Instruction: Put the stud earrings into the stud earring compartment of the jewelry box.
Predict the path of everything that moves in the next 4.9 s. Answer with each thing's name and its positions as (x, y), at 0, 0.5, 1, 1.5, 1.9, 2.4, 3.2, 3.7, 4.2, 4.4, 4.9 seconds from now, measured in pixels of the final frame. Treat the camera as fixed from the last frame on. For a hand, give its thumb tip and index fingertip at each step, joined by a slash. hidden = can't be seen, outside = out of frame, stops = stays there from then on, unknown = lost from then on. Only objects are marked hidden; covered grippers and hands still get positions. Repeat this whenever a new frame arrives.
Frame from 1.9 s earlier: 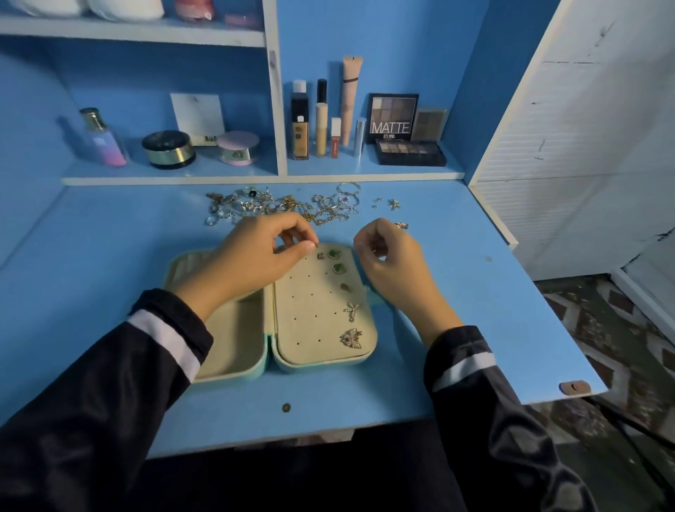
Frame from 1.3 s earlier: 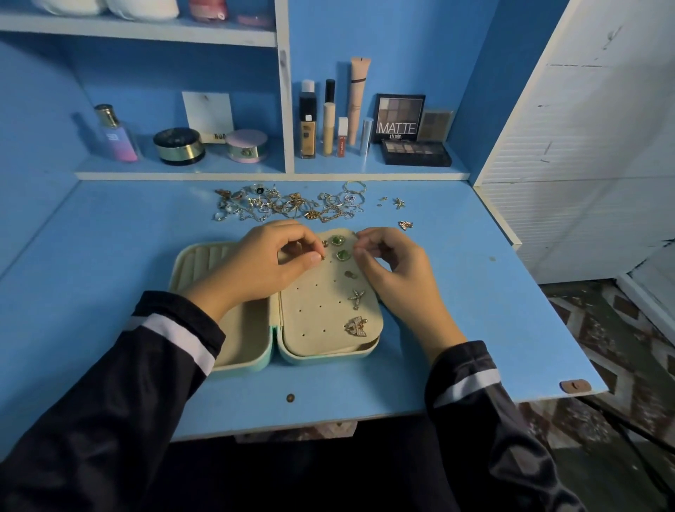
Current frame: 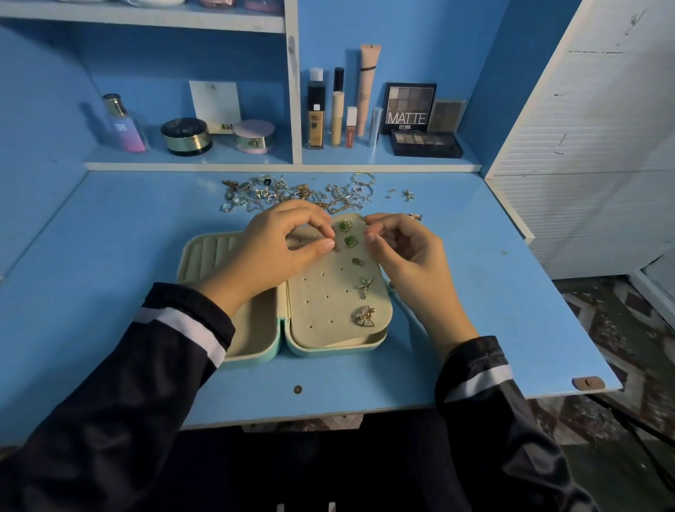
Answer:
beige perforated earring panel: (336, 283) (336, 273) (323, 267) (307, 262) (295, 262) stops
left hand: (330, 242)/(330, 236) (332, 234)/(352, 196) (312, 226)/(332, 184) (300, 222)/(304, 172) (285, 218)/(281, 170) (287, 218)/(278, 170) (285, 216)/(279, 168) (282, 220)/(277, 173) stops
right hand: (370, 237)/(367, 236) (368, 223)/(364, 225) (369, 209)/(367, 209) (323, 202)/(326, 194) (315, 217)/(318, 209) (302, 226)/(300, 217) (302, 230)/(297, 224) (301, 228)/(298, 222) (298, 230)/(295, 222) (296, 229)/(291, 222) (298, 230)/(293, 228)

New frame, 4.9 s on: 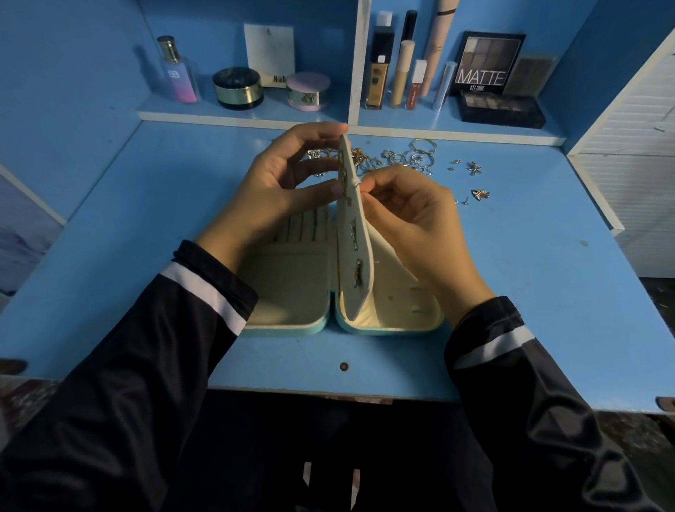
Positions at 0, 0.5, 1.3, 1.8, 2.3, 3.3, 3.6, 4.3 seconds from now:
beige perforated earring panel: (354, 232) (356, 233) (357, 231) (379, 241) (393, 263) (388, 271) stops
small oval stud earring: hidden hidden hidden (375, 196) (397, 228) stops
left hand: (342, 189)/(341, 134) (345, 187)/(345, 131) (354, 185)/(351, 129) (373, 192)/(384, 145) (394, 216)/(416, 190) (446, 158)/(449, 161) (455, 149)/(458, 150) (465, 169)/(467, 167)
right hand: (357, 198)/(353, 195) (359, 199)/(354, 192) (377, 178)/(372, 154) (410, 178)/(403, 145) (433, 229)/(426, 206) (494, 174)/(490, 172) (485, 165)/(480, 159) (483, 174)/(479, 170)

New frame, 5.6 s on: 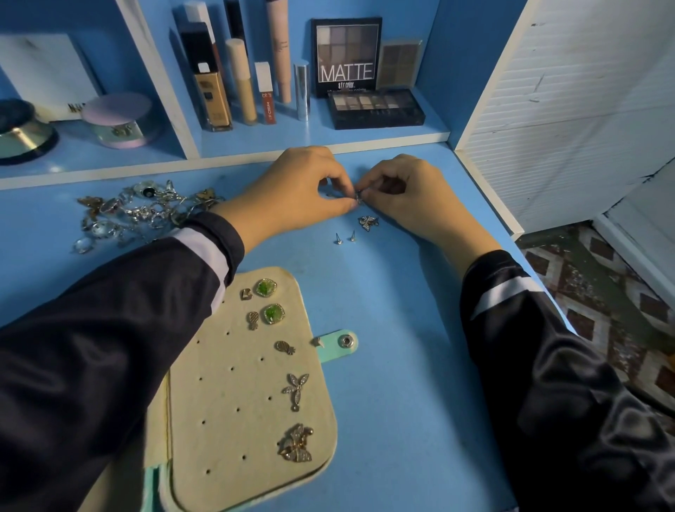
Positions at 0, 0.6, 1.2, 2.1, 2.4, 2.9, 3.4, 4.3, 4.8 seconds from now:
flower-shaped stud earring: (358, 197) (358, 198) (322, 154) (321, 155) (322, 161) (299, 168) (231, 260) (240, 365) (237, 370)
left hand: (355, 202)/(352, 196) (350, 201)/(349, 194) (317, 160)/(310, 158) (324, 175)/(321, 148) (324, 175)/(322, 154) (304, 179)/(293, 159) (223, 255)/(225, 248) (234, 360)/(239, 358) (238, 363)/(248, 357)
right hand: (365, 194)/(357, 190) (367, 193)/(354, 185) (361, 183)/(357, 180) (347, 180)/(335, 179) (350, 179)/(344, 181) (349, 183)/(346, 178) (313, 262)/(310, 263) (308, 308)/(303, 302) (307, 307)/(299, 301)

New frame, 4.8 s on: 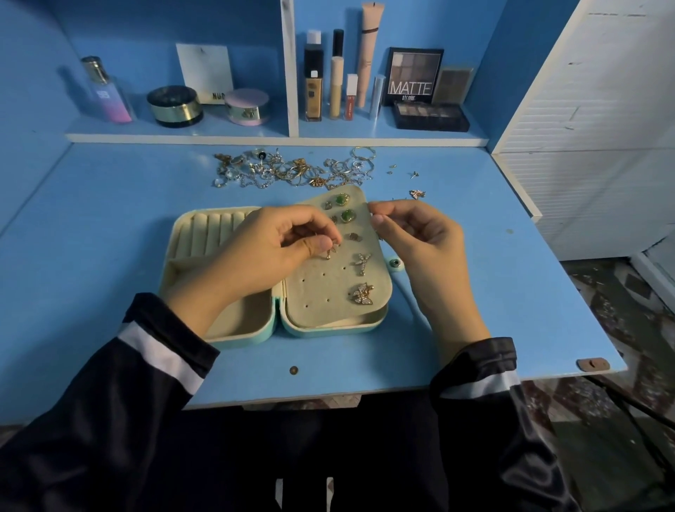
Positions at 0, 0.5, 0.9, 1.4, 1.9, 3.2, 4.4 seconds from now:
beige perforated earring panel: (337, 261) (337, 260) (337, 256) (324, 244) (305, 237) (289, 237) (290, 239)
left hand: (334, 244)/(343, 237) (338, 241)/(345, 233) (346, 259)/(339, 236) (362, 303)/(325, 227) (324, 276)/(312, 220) (301, 275)/(293, 220) (304, 284)/(294, 222)
right hand: (378, 222)/(374, 216) (378, 220)/(374, 214) (376, 217)/(374, 210) (361, 202)/(357, 193) (345, 214)/(343, 205) (304, 230)/(305, 224) (302, 225)/(302, 225)

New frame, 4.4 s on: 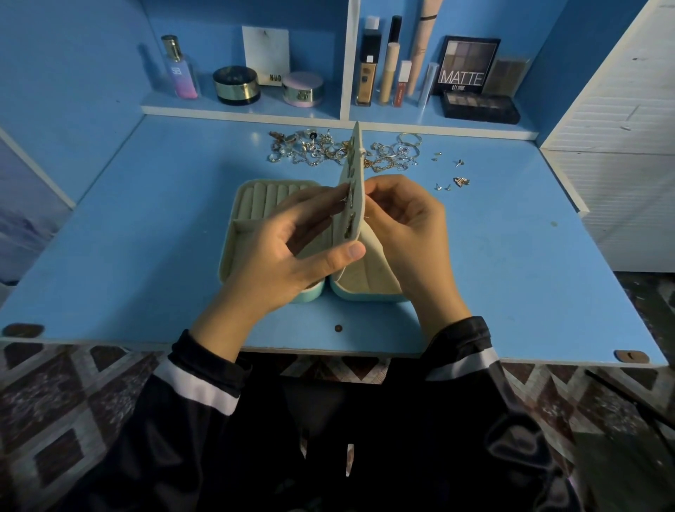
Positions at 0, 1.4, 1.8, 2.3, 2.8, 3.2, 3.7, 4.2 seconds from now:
beige perforated earring panel: (352, 203) (371, 209) (385, 223) (380, 241) stops
tiny silver stud earring: (459, 162) (459, 162) (459, 162) (459, 162) (459, 162) (459, 162) (459, 162) (438, 167)
left hand: (363, 244)/(352, 191) (378, 234)/(373, 192) (385, 225)/(384, 186) (391, 249)/(388, 203) (390, 248)/(388, 200) (399, 196)/(398, 193) (430, 155)/(434, 151) (428, 151)/(432, 147)
right hand: (357, 196)/(357, 196) (405, 180)/(394, 159) (423, 202)/(413, 185) (414, 242)/(418, 219) (414, 244)/(416, 223) (456, 203)/(452, 199) (471, 161)/(470, 159) (446, 166)/(441, 163)

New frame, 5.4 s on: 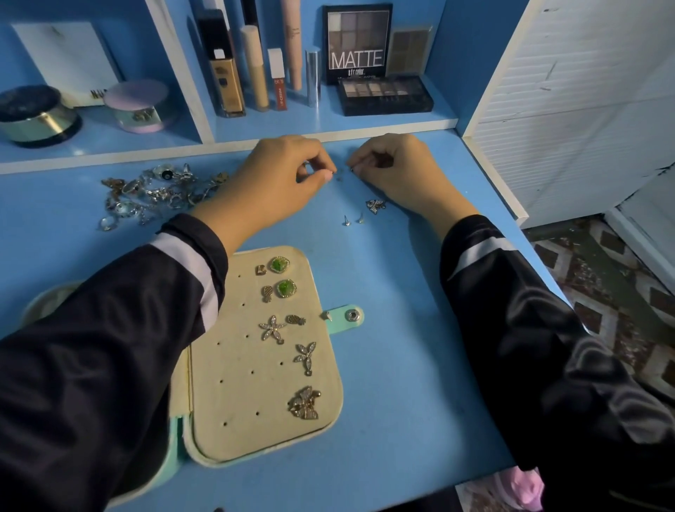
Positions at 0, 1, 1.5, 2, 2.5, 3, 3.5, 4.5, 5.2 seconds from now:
tiny silver stud earring: (349, 167) (328, 160) (316, 157) (306, 160) (256, 252) (249, 372) (246, 403) (265, 364) (262, 374)
left hand: (325, 170)/(330, 170) (319, 164)/(328, 156) (309, 156)/(313, 150) (299, 162)/(303, 158) (253, 255)/(259, 249) (246, 365)/(250, 371) (241, 394)/(249, 401) (261, 352)/(269, 365) (266, 414)/(259, 354)
right hand: (361, 169)/(350, 165) (359, 165)/(346, 169) (369, 159)/(366, 161) (374, 167)/(376, 176) (348, 273)/(346, 282) (331, 342)/(327, 351) (327, 337)/(327, 347) (322, 330)/(322, 334) (323, 336)/(321, 341)

